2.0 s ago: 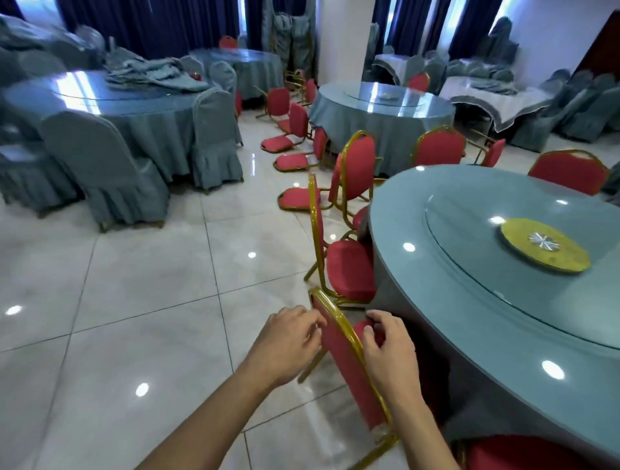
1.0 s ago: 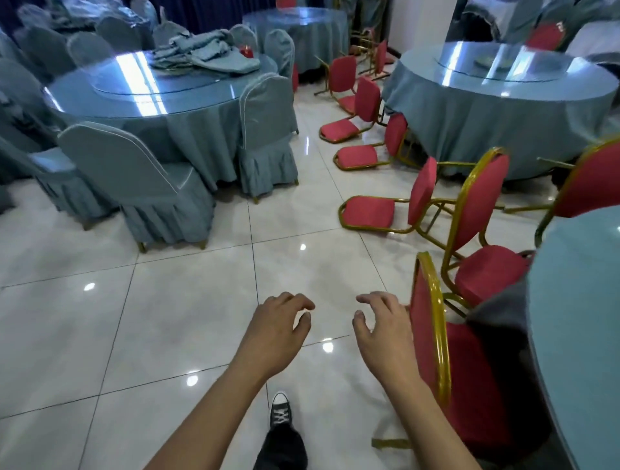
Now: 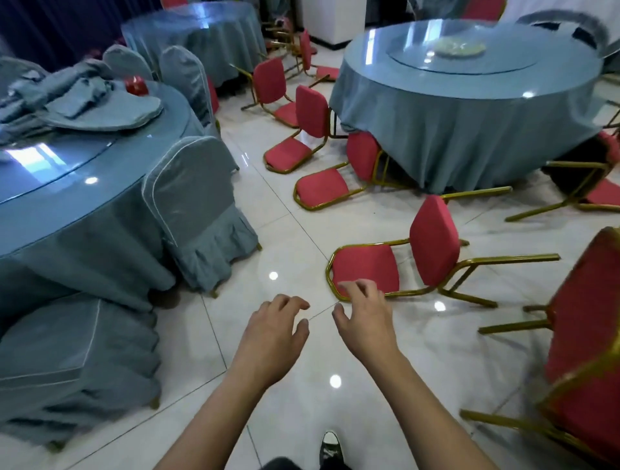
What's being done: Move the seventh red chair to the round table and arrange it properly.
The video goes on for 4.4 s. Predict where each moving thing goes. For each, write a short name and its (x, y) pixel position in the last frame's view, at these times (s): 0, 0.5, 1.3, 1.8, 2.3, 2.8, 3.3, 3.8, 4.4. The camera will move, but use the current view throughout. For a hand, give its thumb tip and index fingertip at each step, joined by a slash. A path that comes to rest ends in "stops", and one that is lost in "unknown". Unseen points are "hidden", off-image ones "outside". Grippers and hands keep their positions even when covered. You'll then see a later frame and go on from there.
red chair with gold frame: (412, 257) (412, 257) (412, 257) (412, 257) (378, 276) (396, 231) (414, 189) (442, 162) (443, 142)
left hand: (305, 314)/(308, 299) (291, 183)/(297, 181) (350, 167)/(354, 169) (348, 217)/(354, 218) (350, 250)/(351, 247) (352, 208)/(352, 205) (371, 161)/(371, 166) (413, 131)/(418, 130) (409, 112)/(412, 115)
right hand: (340, 303)/(341, 282) (319, 195)/(330, 184) (362, 192)/(374, 192) (357, 253)/(367, 257) (366, 290)/(366, 302) (376, 251)/(382, 263) (422, 214)/(424, 225) (475, 153)/(485, 166) (435, 118)/(440, 121)

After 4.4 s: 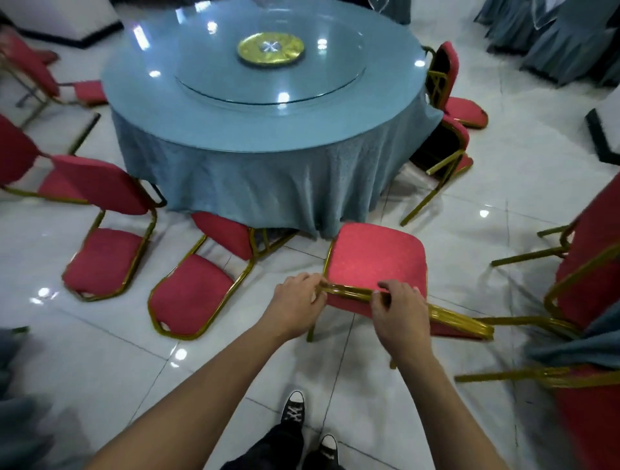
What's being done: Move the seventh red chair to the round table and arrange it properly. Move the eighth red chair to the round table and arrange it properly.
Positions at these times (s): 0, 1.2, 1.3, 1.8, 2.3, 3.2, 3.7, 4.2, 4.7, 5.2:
red chair with gold frame: (211, 266) (211, 266) (211, 266) (211, 266) (211, 266) (213, 292) (186, 275) (195, 247) (204, 235) (226, 250)
left hand: (325, 289)/(328, 283) (73, 218)/(85, 215) (76, 207)/(87, 204) (70, 187)/(80, 187) (118, 259)/(127, 255) (149, 291)/(148, 279) (60, 259)/(64, 247) (25, 207)/(37, 215) (5, 194)/(25, 189) outside
right hand: (378, 288)/(382, 281) (140, 211)/(143, 208) (141, 203)/(144, 200) (135, 191)/(142, 190) (156, 279)/(163, 277) (192, 308)/(202, 323) (126, 290)/(143, 311) (116, 247)/(115, 262) (57, 190)/(60, 208) outside

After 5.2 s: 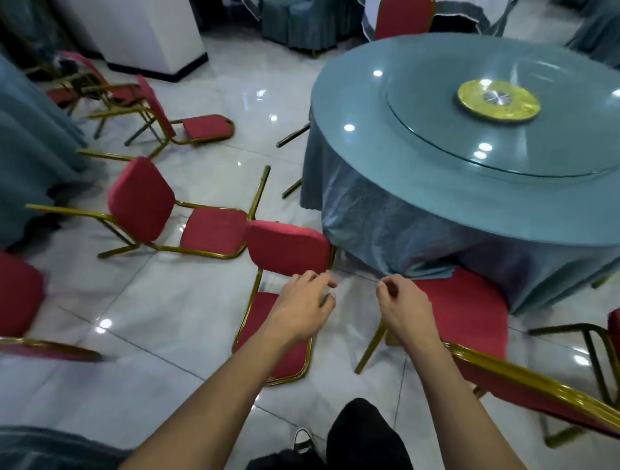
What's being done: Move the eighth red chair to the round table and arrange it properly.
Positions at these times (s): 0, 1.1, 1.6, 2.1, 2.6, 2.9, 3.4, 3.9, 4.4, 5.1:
red chair with gold frame: (283, 281) (283, 281) (283, 281) (283, 281) (278, 312) (264, 308) (229, 253) (212, 240) (217, 228) (188, 186)
left hand: (332, 292)/(335, 283) (243, 181)/(250, 181) (217, 241)/(228, 241) (239, 325)/(250, 314) (251, 333)/(251, 316) (232, 327)/(234, 307) (177, 264)/(181, 259) (157, 199)/(160, 204) (179, 182)/(183, 195) (140, 149)/(156, 147)
right hand: (380, 281)/(379, 285) (292, 191)/(292, 195) (257, 273)/(257, 276) (277, 334)/(288, 337) (290, 341)/(307, 356) (276, 342)/(290, 362) (243, 301)/(256, 327) (201, 273)/(206, 284) (212, 241)/(197, 255) (170, 161)/(171, 174)

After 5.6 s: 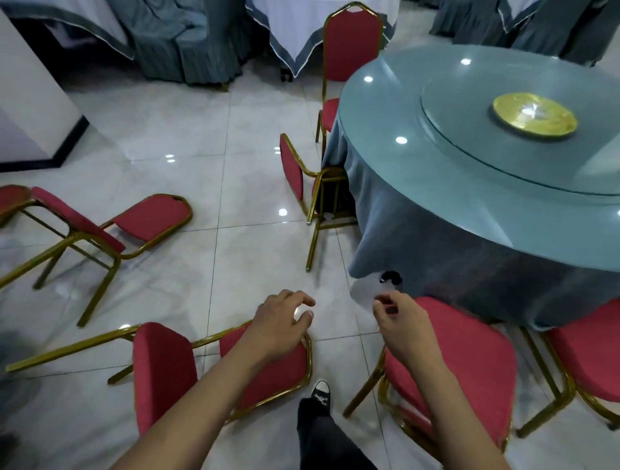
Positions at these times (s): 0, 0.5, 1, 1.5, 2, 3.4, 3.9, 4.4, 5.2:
red chair with gold frame: (317, 189) (317, 189) (317, 189) (317, 189) (317, 189) (304, 169) (278, 120) (260, 119) (253, 126)
left hand: (310, 310)/(314, 302) (289, 200)/(292, 197) (264, 144)/(269, 144) (212, 88)/(218, 90) (230, 63)/(235, 65) (257, 130)/(263, 129) (255, 83)/(261, 77) (232, 75)/(238, 68) (228, 88)/(232, 85)
right hand: (377, 301)/(376, 298) (348, 200)/(347, 201) (306, 148)/(305, 147) (246, 95)/(247, 96) (259, 75)/(260, 76) (279, 132)/(282, 134) (255, 85)/(260, 86) (232, 102)/(240, 100) (221, 143)/(231, 149)

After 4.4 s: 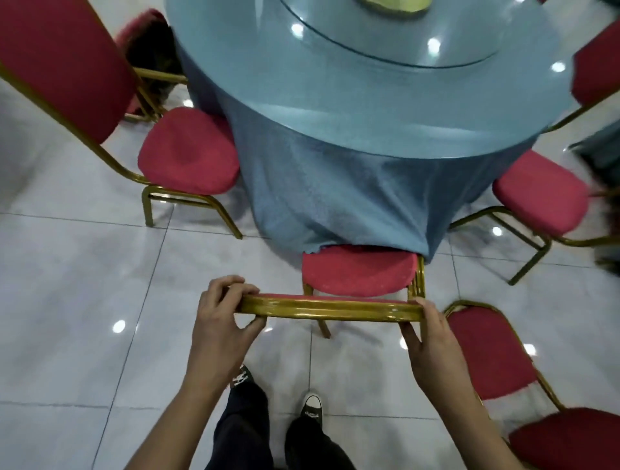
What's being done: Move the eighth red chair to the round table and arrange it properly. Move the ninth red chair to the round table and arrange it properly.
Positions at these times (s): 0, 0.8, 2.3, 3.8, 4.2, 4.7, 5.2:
red chair with gold frame: (356, 281) (359, 287) (306, 260) stops
left hand: (266, 321)/(261, 296) (347, 330)/(345, 319) outside outside outside outside outside
right hand: (403, 323)/(408, 303) (457, 363)/(459, 343) (33, 170)/(21, 158) outside outside outside outside

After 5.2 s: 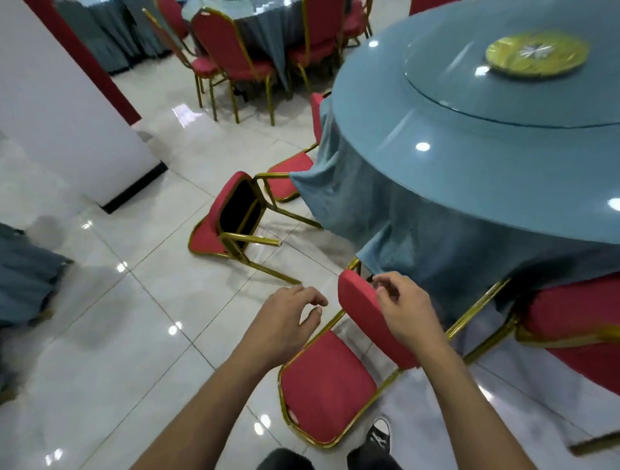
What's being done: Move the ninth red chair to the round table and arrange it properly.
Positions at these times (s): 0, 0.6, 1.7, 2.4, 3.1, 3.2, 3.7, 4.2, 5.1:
red chair with gold frame: (354, 351) (354, 351) (331, 373) (259, 362) (226, 309) (229, 306) (300, 290) (289, 284) (150, 230)
left hand: (319, 303)/(327, 298) (251, 298)/(261, 299) (296, 370)/(302, 348) (208, 343)/(209, 329) (192, 323)/(212, 297) (198, 320)/(219, 294) (268, 284)/(289, 264) (259, 285)/(274, 268) (72, 206)/(81, 197)
right hand: (381, 286)/(372, 279) (301, 339)/(303, 330) (334, 412)/(347, 425) (263, 440)/(269, 465) (246, 390)/(281, 397) (249, 387)/(287, 394) (334, 349)/(362, 350) (290, 293)/(302, 294) (108, 203)/(115, 194)

